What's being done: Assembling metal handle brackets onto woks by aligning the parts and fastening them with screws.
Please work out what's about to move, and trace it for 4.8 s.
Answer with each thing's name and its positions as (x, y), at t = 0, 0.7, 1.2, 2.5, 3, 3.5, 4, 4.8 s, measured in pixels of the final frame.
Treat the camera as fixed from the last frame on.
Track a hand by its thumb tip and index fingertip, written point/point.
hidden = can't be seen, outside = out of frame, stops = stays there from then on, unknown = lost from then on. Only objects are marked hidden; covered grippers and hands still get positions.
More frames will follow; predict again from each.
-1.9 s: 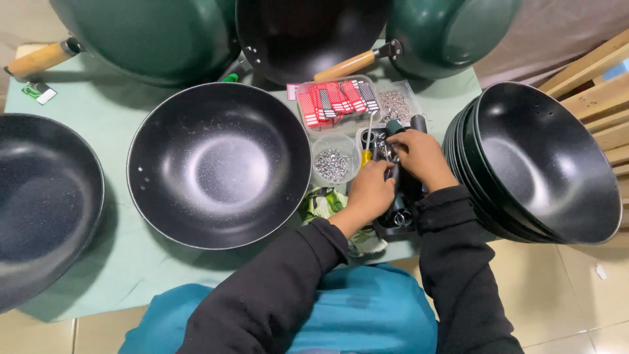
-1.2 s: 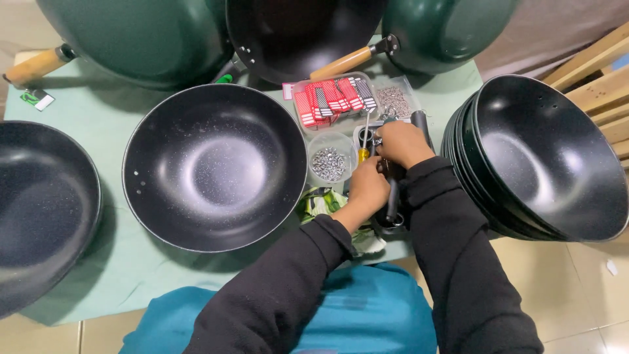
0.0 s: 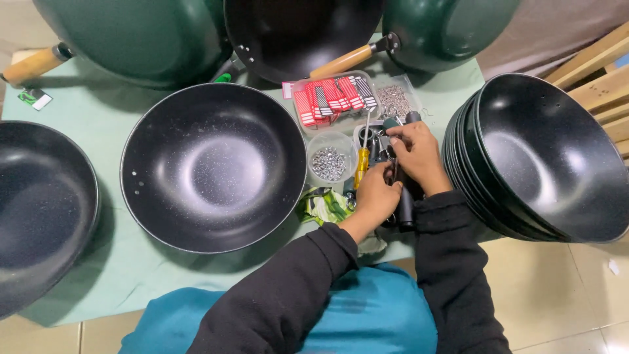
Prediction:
metal handle bracket: hidden (391, 165) (383, 154) (183, 174) (157, 178) (144, 185) (114, 210) (121, 221)
left hand: (400, 183)/(390, 165) (394, 179)/(391, 164) (382, 163)/(382, 138) (181, 169)/(187, 163) (160, 172)/(149, 157) (135, 180)/(131, 172) (102, 208)/(97, 199) (124, 227)/(110, 211)
right hand: (394, 139)/(388, 131) (428, 132)/(424, 124) (422, 127)/(422, 118) (175, 165)/(169, 157) (199, 202)/(199, 198) (219, 255)/(216, 236) (203, 257)/(206, 238) (222, 258)/(215, 239)

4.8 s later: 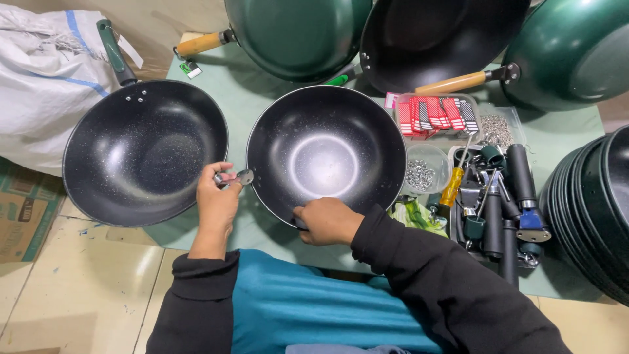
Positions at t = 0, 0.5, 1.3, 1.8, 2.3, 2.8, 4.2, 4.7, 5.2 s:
metal handle bracket: (235, 179) (233, 190) (232, 197) (231, 196) (235, 189) (236, 180) (235, 174) stops
left hand: (236, 185)/(229, 169) (242, 195)/(229, 179) (248, 205)/(228, 184) (244, 198)/(224, 188) (249, 190)/(231, 181) (250, 179)/(246, 182) (255, 176)/(248, 172) stops
right hand: (305, 234)/(300, 216) (317, 237)/(312, 220) (318, 237)/(310, 221) (305, 238)/(304, 223) (301, 235)/(299, 223) (292, 235)/(290, 217) (310, 214)/(301, 197) (428, 124)/(423, 118) (422, 159)/(417, 159)

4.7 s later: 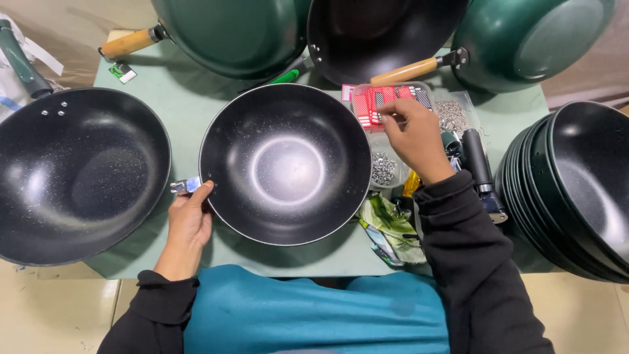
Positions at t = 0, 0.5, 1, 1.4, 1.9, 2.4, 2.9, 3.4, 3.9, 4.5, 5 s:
right hand: (384, 117)/(379, 111) (385, 151)/(380, 150) (382, 153)/(382, 156) (384, 154)/(381, 155) (385, 153)/(381, 154) (381, 156)/(382, 157) (384, 147)/(384, 144) (383, 145)/(383, 144) (382, 153)/(383, 150) (383, 151)/(381, 154) (381, 153)/(377, 154)

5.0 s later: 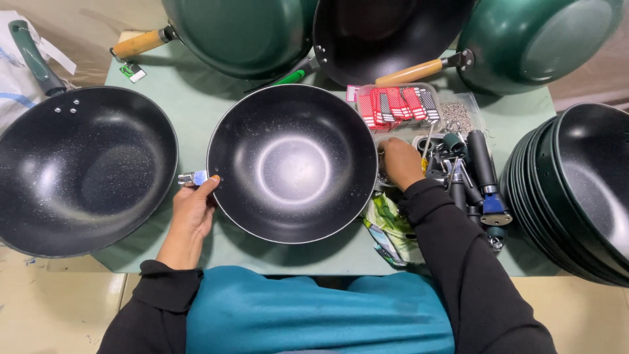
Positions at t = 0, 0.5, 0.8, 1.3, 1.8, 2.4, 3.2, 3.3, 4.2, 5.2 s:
metal handle bracket: (194, 179) (193, 175) (194, 178) (189, 175) (227, 166) (260, 183) (278, 165) (278, 163) (275, 169) (276, 169)
small silver screws: hidden (395, 132) (383, 129) (324, 160) (318, 174) (290, 189) (293, 164) (292, 164) (283, 176) (295, 159)
left hand: (221, 180)/(210, 175) (218, 177)/(208, 173) (216, 176)/(209, 175) (200, 170)/(197, 176) (229, 169)/(236, 162) (258, 178)/(254, 160) (265, 180)/(260, 166) (262, 176)/(258, 161) (267, 177)/(257, 157) (270, 179)/(268, 168)
right hand: (386, 154)/(382, 155) (399, 132)/(398, 126) (387, 125)/(384, 120) (328, 158)/(321, 156) (316, 168)/(310, 172) (286, 171)/(283, 197) (291, 159)/(292, 168) (289, 160)/(292, 167) (282, 177)/(286, 180) (301, 155)/(288, 155)

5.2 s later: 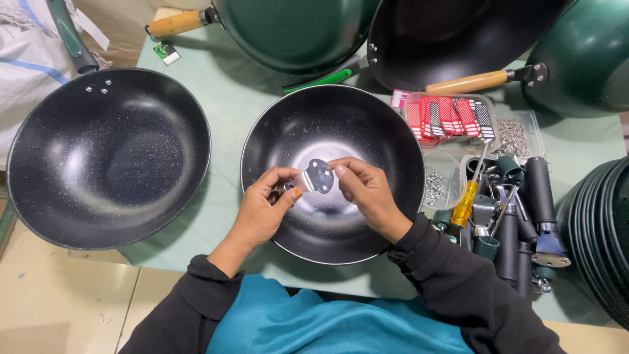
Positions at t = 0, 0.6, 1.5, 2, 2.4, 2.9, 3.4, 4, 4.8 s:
metal handle bracket: (310, 179) (313, 185) (305, 186) (304, 184) (303, 185) (298, 178) (265, 167) (219, 166) (218, 174)
small silver screws: (332, 170) (326, 172) (324, 183) (327, 183) (328, 184) (330, 186) (331, 188) (333, 185) (330, 201)
left hand: (302, 188)/(300, 176) (307, 195)/(310, 180) (292, 185)/(282, 160) (295, 190)/(285, 161) (290, 184)/(281, 161) (301, 195)/(295, 173) (276, 170)/(278, 165) (235, 170)/(232, 160) (231, 176)/(230, 169)
right hand: (339, 168)/(324, 165) (327, 170)/(325, 180) (333, 181)/(328, 189) (332, 180)/(325, 178) (326, 185)/(322, 181) (307, 190)/(308, 200) (338, 171)/(315, 170) (336, 180)/(329, 187) (328, 201)/(327, 204)

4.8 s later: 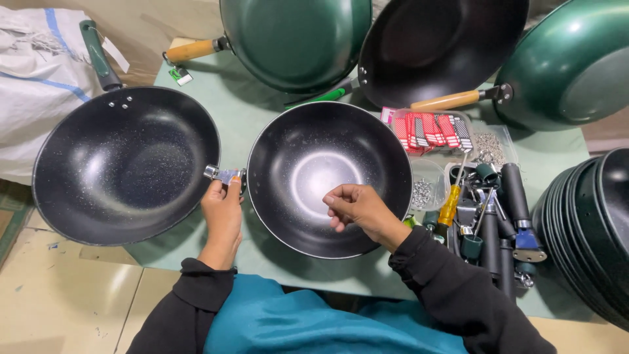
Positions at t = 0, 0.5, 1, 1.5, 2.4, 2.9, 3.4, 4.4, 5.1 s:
metal handle bracket: (226, 177) (215, 173) (217, 177) (218, 177) (225, 176) (214, 170) (224, 180) (229, 186) (230, 189)
small silver screws: (327, 201) (309, 195) (286, 155) (257, 147) (258, 166) hidden hidden hidden hidden
left hand: (238, 179)/(237, 174) (225, 176)/(223, 169) (234, 178)/(226, 170) (234, 177)/(227, 169) (238, 181)/(236, 176) (211, 169)/(217, 178) (227, 179)/(228, 186) (244, 183)/(245, 186) (250, 195)/(245, 192)
right hand: (325, 200)/(325, 204) (308, 196)/(304, 190) (286, 158)/(283, 150) (258, 148)/(254, 144) (259, 165)/(256, 164) (230, 204)/(219, 203) (243, 193)/(233, 190) (272, 198)/(268, 197) (265, 191)/(259, 182)

